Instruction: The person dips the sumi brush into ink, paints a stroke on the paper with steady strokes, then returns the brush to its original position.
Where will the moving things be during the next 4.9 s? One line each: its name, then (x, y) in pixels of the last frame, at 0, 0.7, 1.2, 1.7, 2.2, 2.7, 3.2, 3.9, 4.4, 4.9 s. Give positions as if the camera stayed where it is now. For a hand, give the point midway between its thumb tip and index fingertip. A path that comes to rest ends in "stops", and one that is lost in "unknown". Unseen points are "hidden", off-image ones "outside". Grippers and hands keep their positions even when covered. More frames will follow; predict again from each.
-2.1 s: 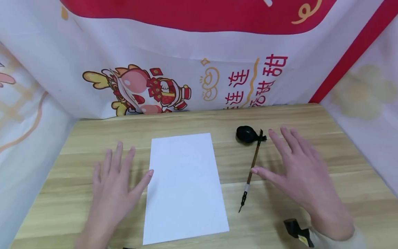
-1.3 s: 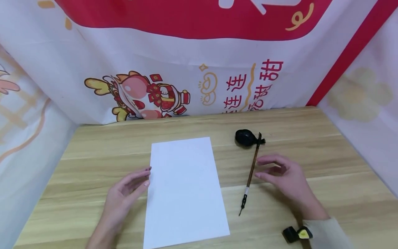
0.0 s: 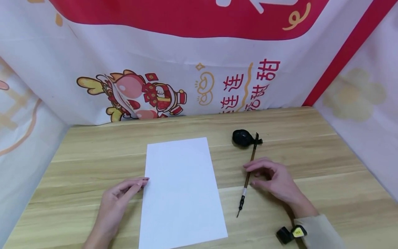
brown calligraphy brush: (249, 174) (246, 173) (246, 172) (246, 172) (246, 174) (250, 169) (261, 156) (263, 133) (265, 128) (267, 127)
white paper sheet: (180, 191) (180, 191) (180, 191) (180, 191) (180, 191) (180, 191) (183, 186) (183, 182) stops
left hand: (141, 182) (142, 182) (153, 188) (156, 192) (155, 191) (154, 190) (158, 191) stops
right hand: (246, 176) (240, 178) (240, 178) (240, 177) (240, 177) (245, 169) (258, 150) (261, 133) (262, 128) (263, 126)

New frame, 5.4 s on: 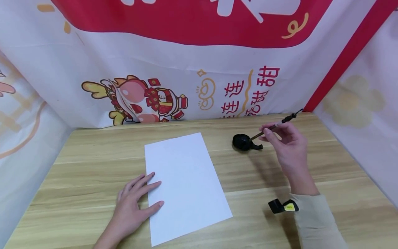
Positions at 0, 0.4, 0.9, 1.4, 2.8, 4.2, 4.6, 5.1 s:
brown calligraphy brush: (268, 130) (279, 128) (278, 129) (283, 127) (284, 127) (281, 128) (283, 126) (276, 128)
right hand: (264, 129) (274, 124) (276, 124) (283, 122) (283, 121) (278, 122) (282, 121) (273, 124)

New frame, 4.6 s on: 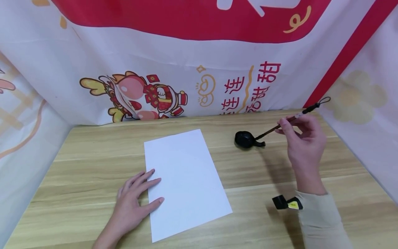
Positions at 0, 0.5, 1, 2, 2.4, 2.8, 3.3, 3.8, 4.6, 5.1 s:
right hand: (282, 118) (274, 121) (281, 118) (276, 119) (276, 119) (281, 117) (279, 118) stops

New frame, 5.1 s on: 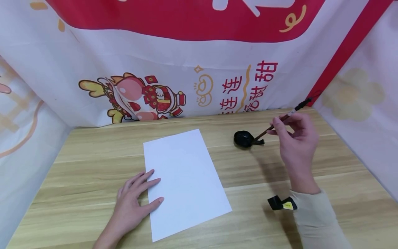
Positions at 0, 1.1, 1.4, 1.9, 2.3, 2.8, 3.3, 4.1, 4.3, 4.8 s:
brown calligraphy brush: (278, 123) (279, 122) (273, 122) (248, 117) (219, 116) (195, 119) (190, 123) stops
right hand: (275, 118) (276, 116) (273, 115) (250, 109) (217, 110) (192, 114) (188, 118) stops

